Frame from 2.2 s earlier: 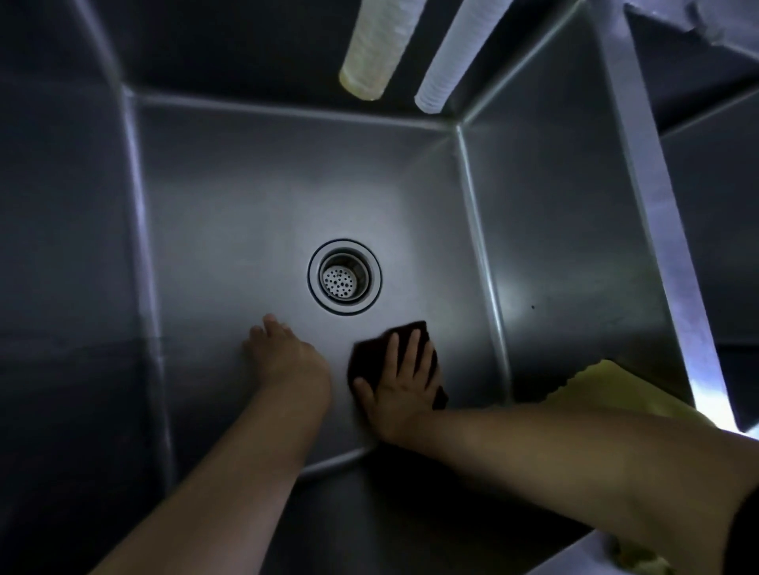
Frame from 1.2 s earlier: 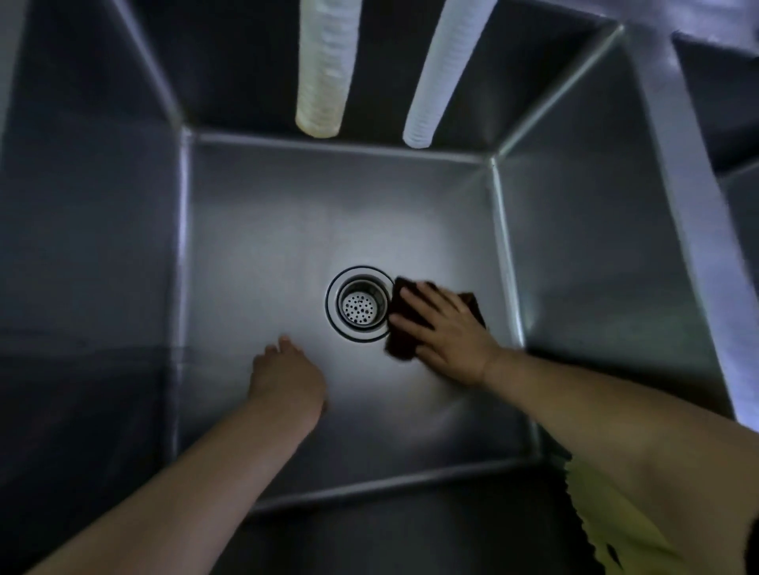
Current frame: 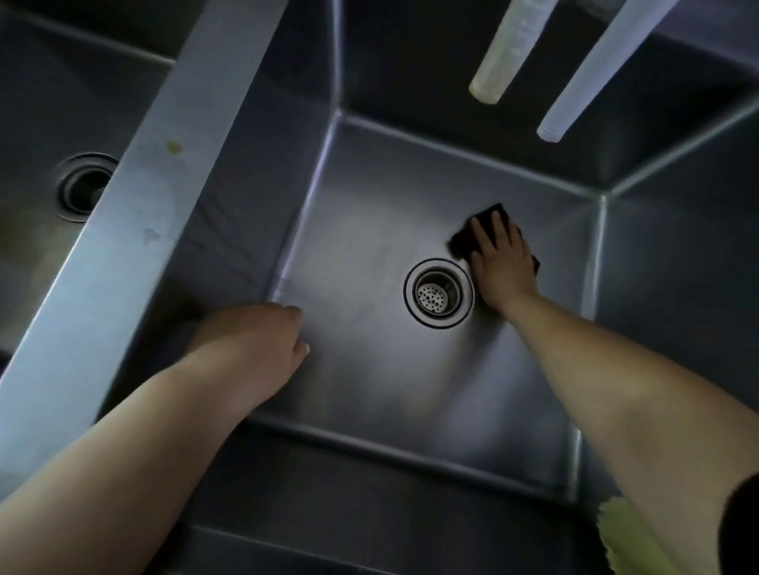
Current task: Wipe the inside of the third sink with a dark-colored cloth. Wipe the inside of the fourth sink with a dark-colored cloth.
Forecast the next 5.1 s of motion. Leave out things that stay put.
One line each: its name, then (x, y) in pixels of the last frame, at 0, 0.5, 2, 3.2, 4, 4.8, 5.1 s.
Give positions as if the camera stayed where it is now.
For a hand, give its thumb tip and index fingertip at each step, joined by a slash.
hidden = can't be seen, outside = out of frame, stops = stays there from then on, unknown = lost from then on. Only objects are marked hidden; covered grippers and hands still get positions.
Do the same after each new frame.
dark brown cloth: (491, 241) (445, 373) outside (74, 116) (175, 218) (199, 132) (108, 251)
right hand: (474, 254)/(477, 220) (449, 415)/(417, 372) outside (35, 135)/(106, 79) (145, 225)/(186, 197) (176, 148)/(191, 113) (69, 276)/(95, 227)

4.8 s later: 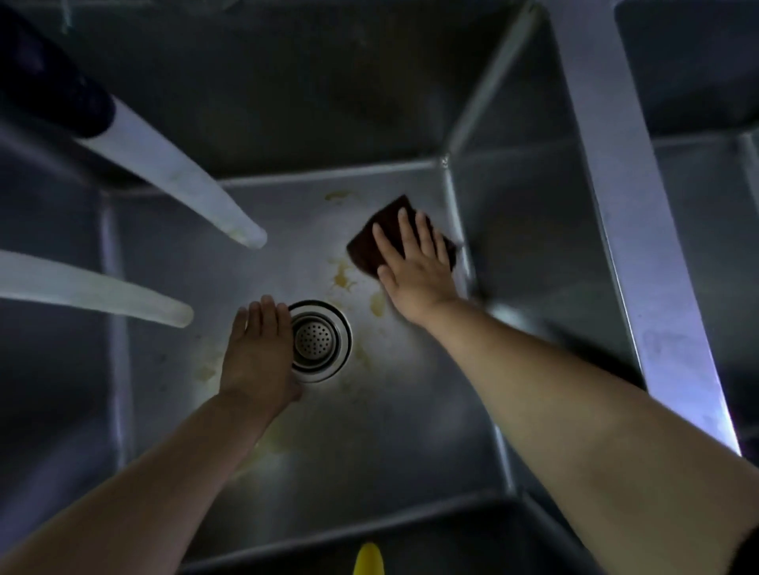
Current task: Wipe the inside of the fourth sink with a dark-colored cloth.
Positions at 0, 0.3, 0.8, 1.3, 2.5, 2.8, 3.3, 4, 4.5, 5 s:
dark brown cloth: (397, 241) (388, 395) (382, 231) (345, 254) (409, 218) (423, 326) (336, 255) (328, 228) (328, 214) (144, 246)
left hand: (302, 386)/(278, 298) (299, 390)/(276, 300) (305, 383)/(277, 298) (304, 381)/(276, 294) (301, 384)/(275, 295) (284, 378)/(263, 307) (63, 532)/(57, 437) (127, 423)/(116, 383) (119, 410)/(106, 369) (97, 408)/(82, 380)
right hand: (381, 265)/(378, 223) (371, 434)/(361, 378) (353, 229)/(385, 195) (317, 271)/(312, 228) (377, 224)/(398, 182) (394, 346)/(405, 300) (303, 257)/(320, 214) (287, 245)/(288, 199) (296, 210)/(331, 174) (118, 276)/(102, 230)

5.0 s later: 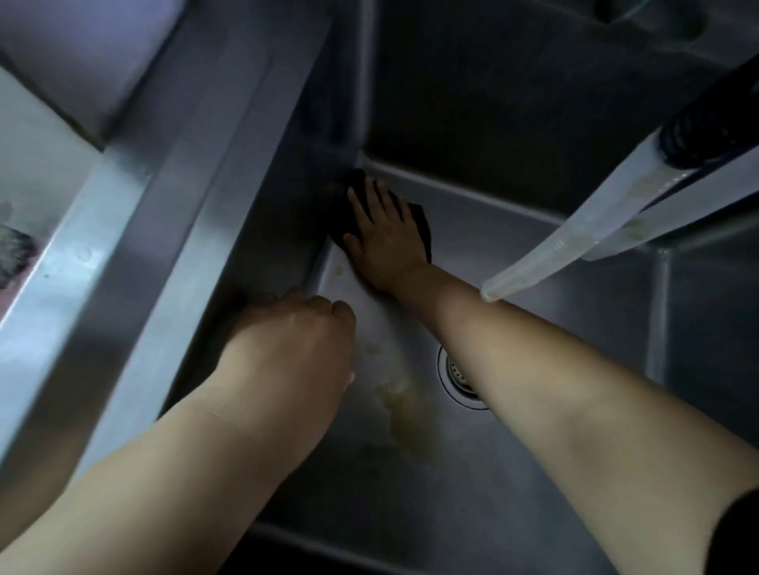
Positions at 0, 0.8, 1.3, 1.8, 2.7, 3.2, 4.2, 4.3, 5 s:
dark brown cloth: (379, 217) (440, 480) (372, 284) (413, 511) (369, 499) (517, 514) (514, 435) (486, 415) (489, 526)
left hand: (361, 342)/(353, 310) (354, 334)/(356, 299) (330, 313)/(338, 293) (320, 312)/(334, 282) (341, 326)/(341, 291) (348, 331)/(347, 301) (359, 397)/(401, 359) (346, 413)/(387, 355) (333, 434)/(389, 356)
right hand: (348, 233)/(354, 189) (437, 523)/(404, 474) (336, 306)/(341, 256) (407, 571)/(367, 527) (364, 554)/(324, 520) (506, 564)/(472, 513) (495, 469)/(488, 408) (464, 446)/(460, 387) outside/(452, 524)

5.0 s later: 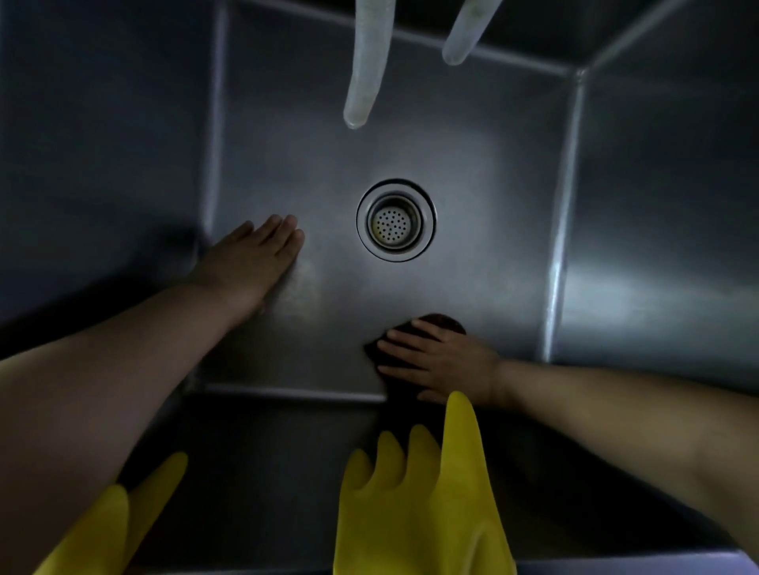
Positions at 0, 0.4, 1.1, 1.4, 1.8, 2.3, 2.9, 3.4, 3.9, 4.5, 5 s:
dark brown cloth: (415, 352) (380, 357) (514, 277) (502, 335) (475, 171) (363, 243) (416, 229) (407, 235) (414, 231) (423, 219) (423, 214)
left hand: (261, 300)/(301, 222) (264, 309)/(302, 223) (266, 310)/(303, 224) (266, 308)/(304, 224) (266, 277)/(307, 219) (262, 294)/(302, 217) (260, 281)/(305, 211) (263, 273)/(308, 212) (354, 219)/(392, 189) (359, 232)/(387, 202) (357, 235)/(386, 208)
right hand: (417, 389)/(384, 357) (384, 393)/(353, 360) (477, 294)/(512, 248) (463, 342)/(507, 303) (445, 173)/(472, 131) (360, 271)/(329, 226) (390, 244)/(394, 209) (382, 240)/(380, 214) (378, 243)/(386, 224) (395, 247)/(391, 235) (393, 239)/(385, 228)

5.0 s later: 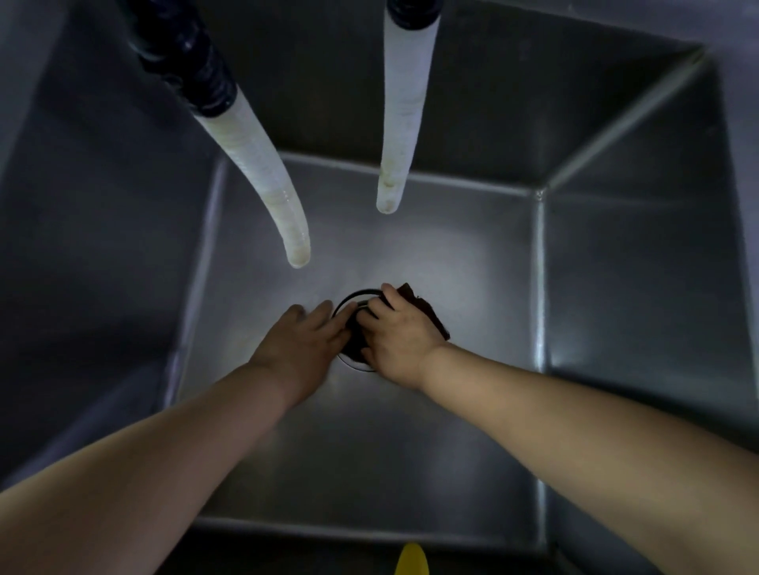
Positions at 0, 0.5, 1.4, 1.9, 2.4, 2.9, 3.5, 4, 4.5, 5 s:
dark brown cloth: (395, 322) (379, 335) (395, 335) (453, 294) (345, 425) (367, 230) (387, 425) (304, 224) (305, 198) (366, 198)
left hand: (326, 346)/(358, 318) (325, 347)/(359, 314) (325, 344)/(358, 313) (322, 343)/(362, 313) (258, 305)/(270, 281) (230, 311)/(225, 266) (201, 279)/(212, 255) (187, 330)/(197, 297) (181, 308)/(197, 274) (212, 311)/(225, 266)
right hand: (364, 349)/(359, 336) (366, 346)/(358, 308) (359, 332)/(364, 327) (440, 305)/(450, 284) (340, 466)/(321, 419) (354, 251)/(352, 207) (396, 469)/(361, 422) (290, 259)/(288, 209) (277, 206)/(286, 166) (343, 213)/(357, 173)

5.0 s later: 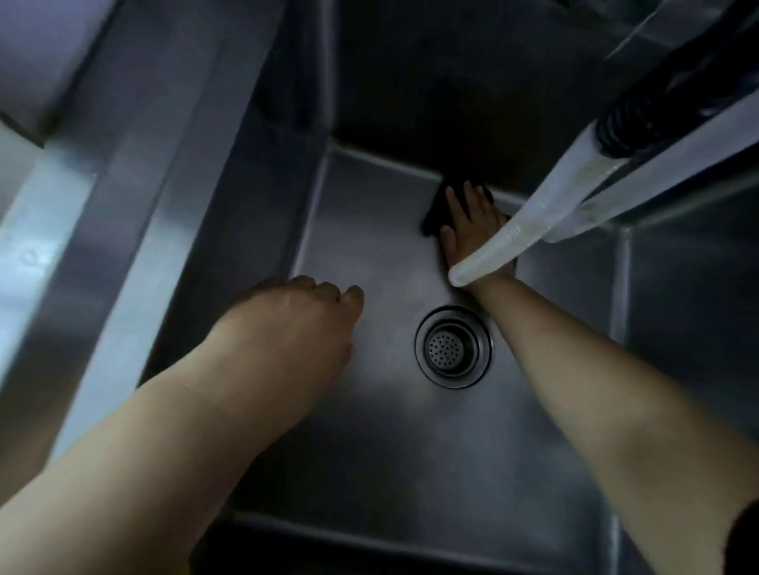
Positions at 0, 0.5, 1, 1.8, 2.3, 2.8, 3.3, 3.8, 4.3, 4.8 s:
dark brown cloth: (466, 217) (560, 366) (419, 376) (422, 278) (492, 431) (339, 463) (551, 407) (546, 496) (572, 442) (594, 298)
left hand: (363, 321)/(372, 276) (356, 333)/(352, 304) (343, 341)/(328, 314) (327, 341)/(317, 307) (338, 344)/(323, 323) (334, 352)/(320, 316) (351, 372)/(340, 331) (357, 368)/(349, 335) (294, 392)/(315, 344) (348, 346)/(367, 291)
right hand: (444, 229)/(457, 191) (530, 373)/(548, 334) (380, 395)/(399, 341) (396, 296)/(394, 257) (458, 461)/(469, 404) (321, 508)/(294, 467) (528, 439)/(517, 392) (493, 476)/(553, 461) (522, 432)/(567, 403) (560, 304)/(586, 274)

